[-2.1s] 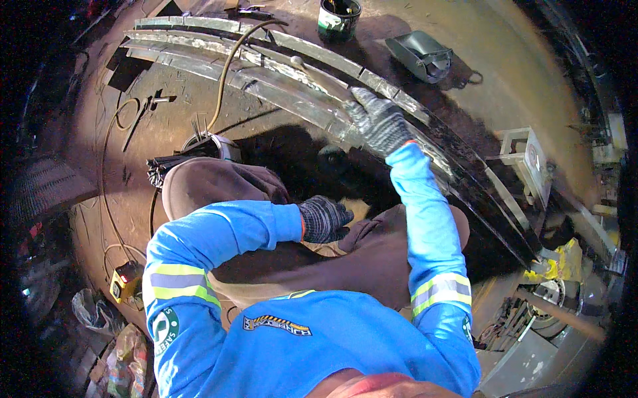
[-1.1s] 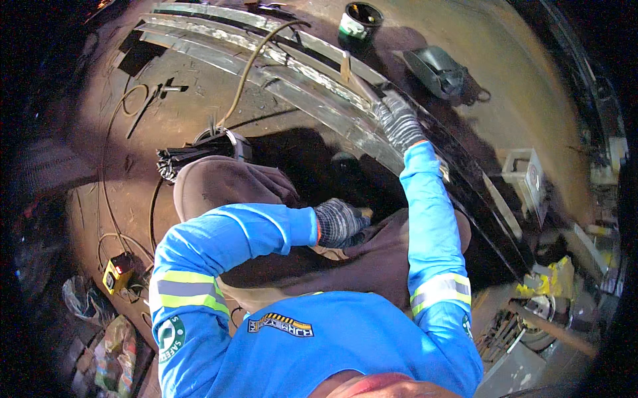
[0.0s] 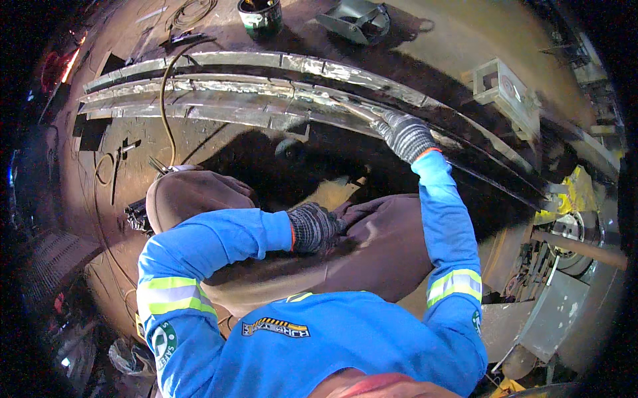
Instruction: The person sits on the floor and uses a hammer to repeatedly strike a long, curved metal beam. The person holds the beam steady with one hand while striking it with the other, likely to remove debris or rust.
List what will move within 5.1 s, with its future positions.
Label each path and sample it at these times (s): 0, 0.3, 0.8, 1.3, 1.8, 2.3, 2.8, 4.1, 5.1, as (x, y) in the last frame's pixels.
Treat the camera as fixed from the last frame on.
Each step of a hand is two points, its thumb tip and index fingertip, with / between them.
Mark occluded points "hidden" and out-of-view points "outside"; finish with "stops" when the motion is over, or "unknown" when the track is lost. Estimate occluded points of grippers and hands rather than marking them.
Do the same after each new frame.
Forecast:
chipping hammer: (361, 110) (350, 112) (358, 93) (353, 114) (349, 112) (348, 104) (343, 94) (336, 111) (327, 92)
left hand: (335, 242)/(328, 229) (329, 240)/(325, 227) (328, 241)/(325, 227) (325, 237)/(320, 224) (324, 240)/(319, 226) (326, 238)/(322, 225) (330, 204)/(328, 185) (325, 123)/(314, 102) (316, 106)/(305, 91)
right hand: (375, 122)/(382, 112) (365, 116)/(372, 109) (378, 111)/(383, 101) (366, 121)/(374, 112) (367, 119)/(370, 109) (370, 123)/(367, 113) (359, 133)/(354, 134) (278, 209)/(273, 201) (282, 196)/(278, 188)

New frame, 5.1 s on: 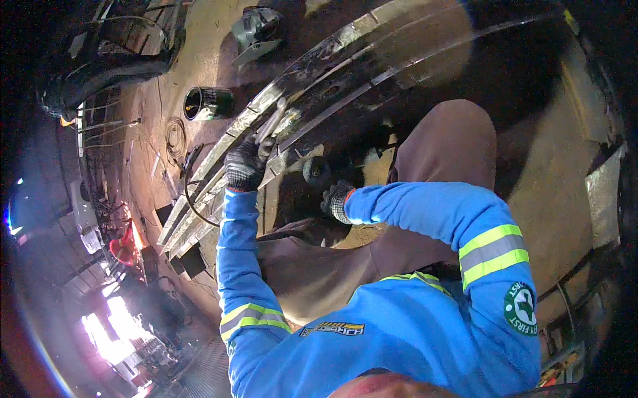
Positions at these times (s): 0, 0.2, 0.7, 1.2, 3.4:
chipping hammer: (271, 121) (281, 123) (273, 124) (281, 130) (260, 103)
left hand: (271, 141)/(261, 136) (277, 143)/(262, 145) (275, 146)/(267, 138) (275, 149)/(266, 143) (275, 119)/(271, 106)

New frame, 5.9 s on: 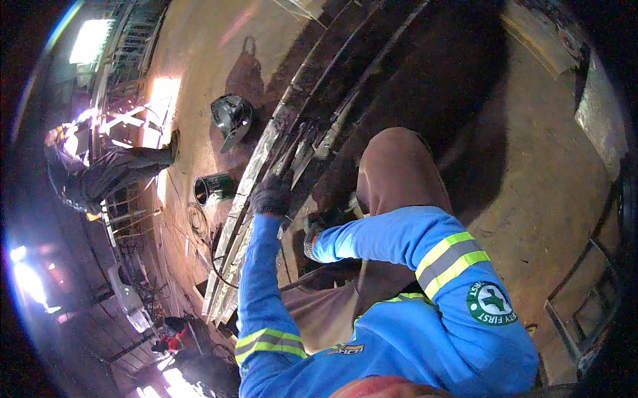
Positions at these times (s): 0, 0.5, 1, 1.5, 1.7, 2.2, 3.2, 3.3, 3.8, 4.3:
chipping hammer: (291, 154) (330, 215) (328, 221) (317, 222) (256, 221) (237, 247) (221, 243) (220, 248) (217, 256) (218, 247)
long curved metal beam: (289, 161) (289, 161) (289, 161) (289, 161) (289, 161) (286, 179) (287, 179) (285, 179) (278, 184) (269, 198)
left hand: (293, 174)/(280, 184) (303, 232)/(291, 218) (300, 235)/(290, 224) (288, 239)/(283, 229) (261, 239)/(258, 240) (254, 266)/(256, 271) (241, 260)/(244, 263) (238, 263)/(240, 266) (236, 269)/(238, 271) (241, 262)/(245, 263)

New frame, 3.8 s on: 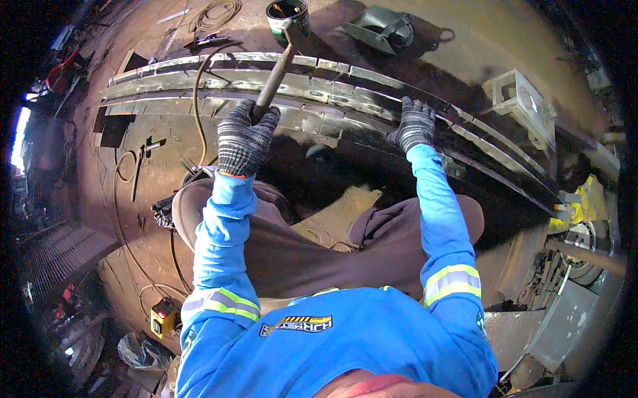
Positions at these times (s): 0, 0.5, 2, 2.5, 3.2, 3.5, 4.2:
chipping hammer: (276, 75) (298, 75) (337, 103) (342, 105) (357, 116) (362, 117) (362, 129)
left hand: (273, 113)/(265, 114) (293, 117)/(287, 121) (349, 211)/(347, 189) (350, 212)/(347, 193) (353, 216)/(352, 195) (355, 216)/(354, 196) (353, 195)/(347, 179)
right hand: (393, 135)/(408, 97) (381, 139)/(401, 106) (361, 126)/(364, 108) (361, 121)/(362, 105) (375, 131)/(376, 115) (381, 131)/(385, 115) (373, 144)/(379, 133)

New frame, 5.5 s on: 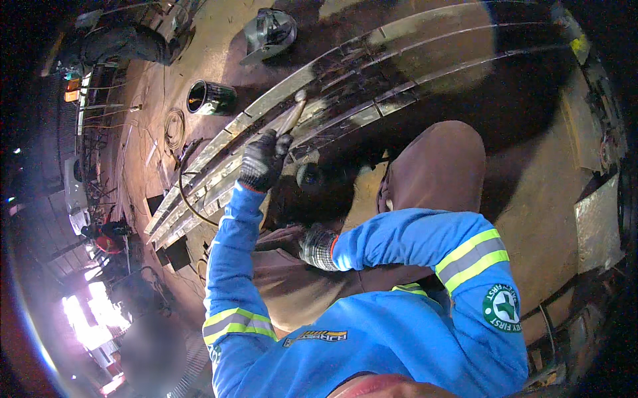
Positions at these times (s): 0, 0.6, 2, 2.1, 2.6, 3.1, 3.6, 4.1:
chipping hammer: (292, 117) (286, 133) (285, 115) (289, 119) (306, 107) (309, 113) (269, 151) (261, 168)
left hand: (285, 141)/(278, 141) (286, 144)/(276, 140) (287, 131)/(276, 120) (296, 130)/(285, 117) (303, 120)/(302, 107) (305, 131)/(287, 127) (270, 160)/(259, 154) (267, 178)/(252, 185)
right hand: (307, 245)/(308, 239) (308, 247)/(306, 242) (310, 251)/(306, 245) (309, 253)/(306, 246) (308, 250)/(306, 244) (312, 249)/(310, 242) (318, 255)/(315, 248) (319, 246)/(317, 240)

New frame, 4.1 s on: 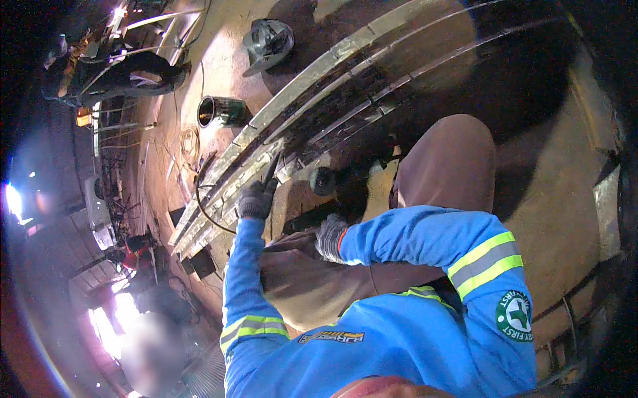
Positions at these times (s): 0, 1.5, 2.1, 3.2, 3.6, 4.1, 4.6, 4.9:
chipping hammer: (271, 170) (320, 206) (324, 206) (274, 182) (297, 157) (296, 155) (291, 139) (282, 165)
long curved metal beam: (304, 123) (290, 130) (292, 132) (277, 138) stops
left hand: (277, 179)/(265, 187) (312, 224)/(300, 220) (317, 225)/(305, 221) (323, 212)/(308, 200) (366, 238)/(362, 225) (362, 232)/(359, 216) (379, 190)/(377, 186) (388, 179)/(385, 172)
right hand: (331, 245)/(330, 239) (336, 121)/(320, 79) (343, 127)/(324, 90) (291, 205)/(292, 194) (312, 163)/(315, 140) (303, 156)/(299, 136) (304, 139)/(311, 121) (292, 164)/(286, 146)

